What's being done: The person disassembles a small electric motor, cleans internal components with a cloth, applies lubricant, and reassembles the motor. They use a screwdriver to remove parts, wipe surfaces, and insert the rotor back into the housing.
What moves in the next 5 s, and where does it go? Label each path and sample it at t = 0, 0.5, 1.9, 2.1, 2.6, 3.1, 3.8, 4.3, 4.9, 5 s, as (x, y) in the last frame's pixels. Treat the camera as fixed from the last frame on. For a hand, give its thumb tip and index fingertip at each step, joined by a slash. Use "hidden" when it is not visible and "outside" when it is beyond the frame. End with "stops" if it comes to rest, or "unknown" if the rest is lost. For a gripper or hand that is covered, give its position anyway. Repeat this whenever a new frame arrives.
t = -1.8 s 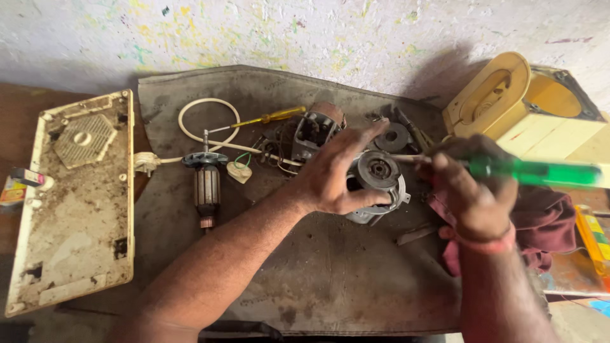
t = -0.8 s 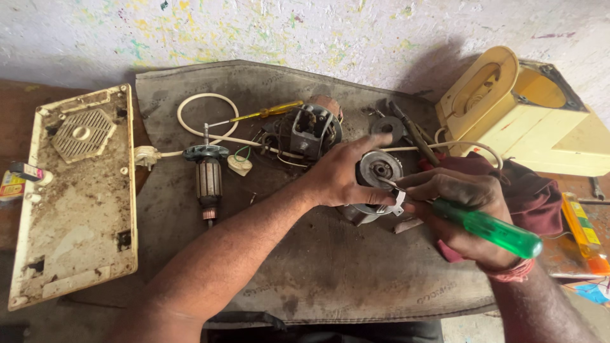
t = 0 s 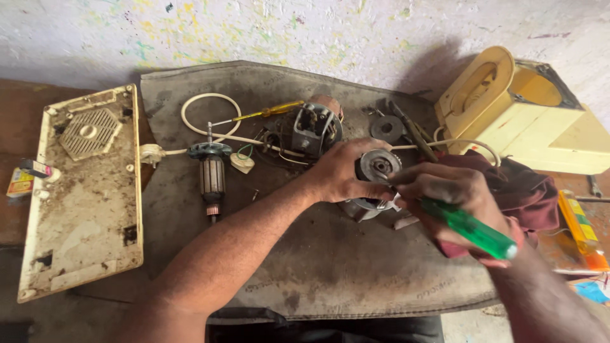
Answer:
green-handled screwdriver: (446, 214) (448, 216) (453, 191) (466, 201) (467, 190) (448, 198) (535, 238) (475, 242) (495, 225) (499, 222)
round silver motor housing: (376, 182) (376, 180) (374, 181) (378, 181) (377, 181) (375, 183) (382, 185) stops
left hand: (390, 202)/(389, 149) (390, 200)/(389, 149) (390, 202)/(387, 149) (391, 201)/(388, 149) (390, 202)/(388, 148) (390, 201)/(389, 151) (389, 191)/(387, 126) (390, 227)/(380, 229) (391, 240)/(362, 224) (375, 206)/(346, 204)
right hand: (406, 205)/(408, 200) (405, 202)/(411, 198) (399, 182)/(403, 177) (406, 188)/(412, 185) (403, 179)/(409, 178) (397, 183)/(401, 181) (479, 201)/(484, 207) (451, 247)/(440, 231) (401, 262)/(395, 232) (428, 243)/(421, 218)

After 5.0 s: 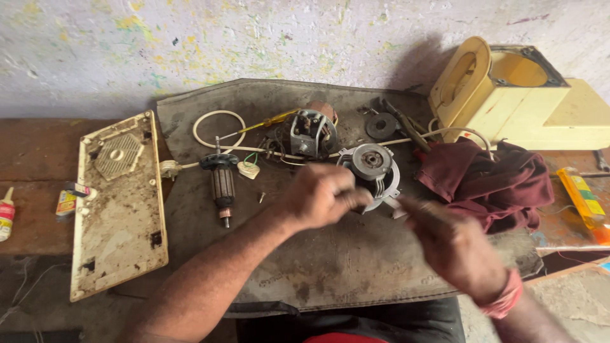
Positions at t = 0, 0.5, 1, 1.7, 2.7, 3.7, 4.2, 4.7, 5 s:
green-handled screwdriver: (475, 196) (490, 183) (493, 144) (479, 137) (485, 175) (470, 165) (461, 220) (275, 146) (308, 153)
left hand: (363, 193)/(337, 194) (384, 179)/(365, 141) (379, 178)/(369, 148) (379, 180)/(372, 149) (382, 179)/(371, 149) (376, 187)/(370, 151) (366, 229)/(367, 216) (333, 175)/(335, 174) (348, 156)/(348, 152)
right hand: (411, 221)/(401, 198) (409, 175)/(393, 148) (397, 157)/(381, 140) (401, 151)/(378, 139) (394, 163)/(390, 144) (379, 162)/(355, 144) (389, 237)/(375, 220) (427, 134)/(430, 116) (379, 135)/(363, 140)

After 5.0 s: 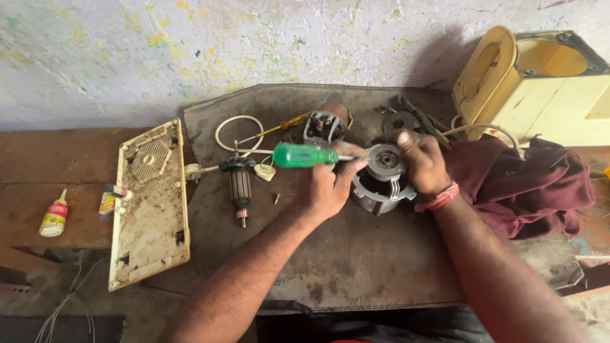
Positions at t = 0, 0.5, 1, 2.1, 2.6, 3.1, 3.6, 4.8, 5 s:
green-handled screwdriver: (322, 156) (349, 162) (350, 154) (334, 145) (331, 138) (333, 128) (358, 125) (368, 169) (367, 169)
left hand: (362, 159)/(362, 156) (372, 152)/(375, 144) (376, 146)/(380, 140) (367, 149)/(370, 145) (369, 147)/(370, 142) (375, 144)/(376, 143) (387, 144)/(390, 143) (399, 162)/(398, 161) (397, 165)/(398, 159)
right hand: (399, 138)/(384, 142) (397, 147)/(384, 154) (396, 147)/(390, 158) (396, 148)/(388, 155) (398, 149)/(388, 157) (402, 144)/(389, 156) (403, 144)/(396, 159) stops

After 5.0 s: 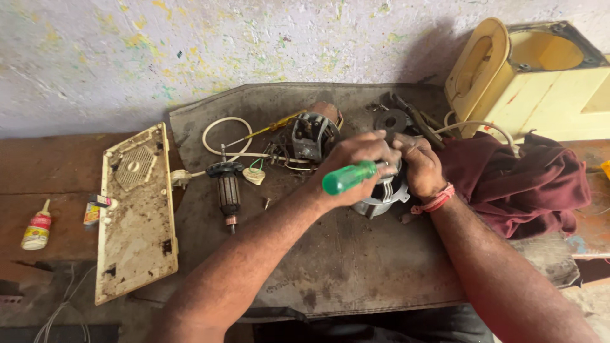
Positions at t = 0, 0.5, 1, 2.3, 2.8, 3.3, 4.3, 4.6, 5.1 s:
green-handled screwdriver: (360, 171) (361, 182) (356, 134) (442, 224) (413, 209) (402, 209) (445, 204) (464, 143) (354, 139)
round silver motor housing: (381, 190) (384, 188) (384, 182) (377, 188) stops
left hand: (391, 166)/(391, 161) (392, 169)/(390, 166) (379, 178)/(375, 176) (378, 203)/(374, 141) (379, 201)/(369, 145) (380, 205)/(371, 144) (377, 201)/(370, 146) (375, 199)/(367, 144) (373, 202)/(364, 146)
right hand: (400, 144)/(391, 156) (400, 144)/(385, 151) (397, 144)/(392, 156) (407, 223)/(407, 209) (384, 209)/(383, 194) (375, 202)/(377, 188) (409, 181)/(416, 172) (451, 152)/(473, 131) (530, 142)/(557, 124)

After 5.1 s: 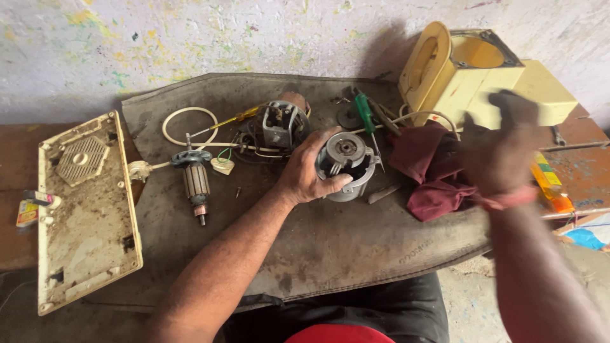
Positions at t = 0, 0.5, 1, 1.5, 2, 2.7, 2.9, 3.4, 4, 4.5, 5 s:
round silver motor housing: (347, 165) (350, 166) (336, 166) (350, 164) (335, 166) (349, 163) (334, 163) (347, 163) (335, 166) stops
maroon cloth: (438, 171) (433, 173) (415, 155) (400, 180) (423, 158) (383, 175) (419, 162) (416, 194) (427, 168) (423, 165) (425, 157)
right hand: (470, 124)/(488, 108) (497, 124)/(497, 140) (344, 150)/(338, 139) (391, 136)/(370, 131) (350, 158)/(333, 140) (390, 108)/(379, 101) (342, 147)/(342, 128) (383, 161)/(365, 164) (356, 161)/(340, 152) (357, 139)/(347, 131) (363, 173)/(345, 151)

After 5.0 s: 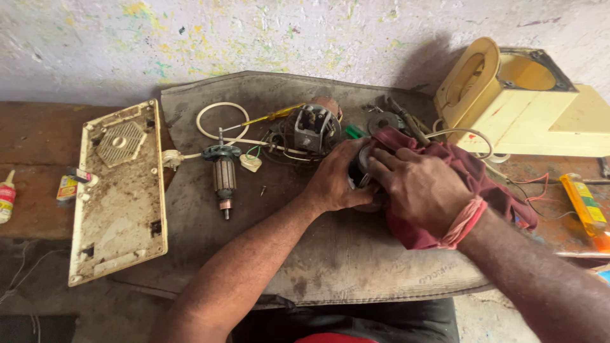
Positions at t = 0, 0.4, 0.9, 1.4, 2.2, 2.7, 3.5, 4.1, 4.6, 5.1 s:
round silver motor housing: (363, 173) (377, 177) (363, 174) (376, 176) (374, 177) (365, 191) (371, 179) (368, 178) (369, 175) (372, 182)
maroon cloth: (469, 183) (444, 209) (474, 188) (437, 180) (435, 211) (470, 196) stops
left hand: (375, 193)/(369, 140) (375, 190)/(368, 140) (375, 193)/(370, 139) (376, 189)/(370, 139) (376, 191)/(369, 142) (366, 171)/(366, 138) (365, 169)/(364, 139) (365, 168)/(366, 138) (363, 165)/(365, 137) (369, 172)/(363, 137)
right hand: (390, 187)/(374, 163) (412, 146)/(423, 142) (373, 182)/(373, 156) (447, 138)/(437, 124) (438, 174)/(417, 168) (379, 175)/(379, 165) (392, 160)/(405, 153) (400, 153)/(408, 143) (434, 124)/(433, 132) (424, 129)/(422, 135)

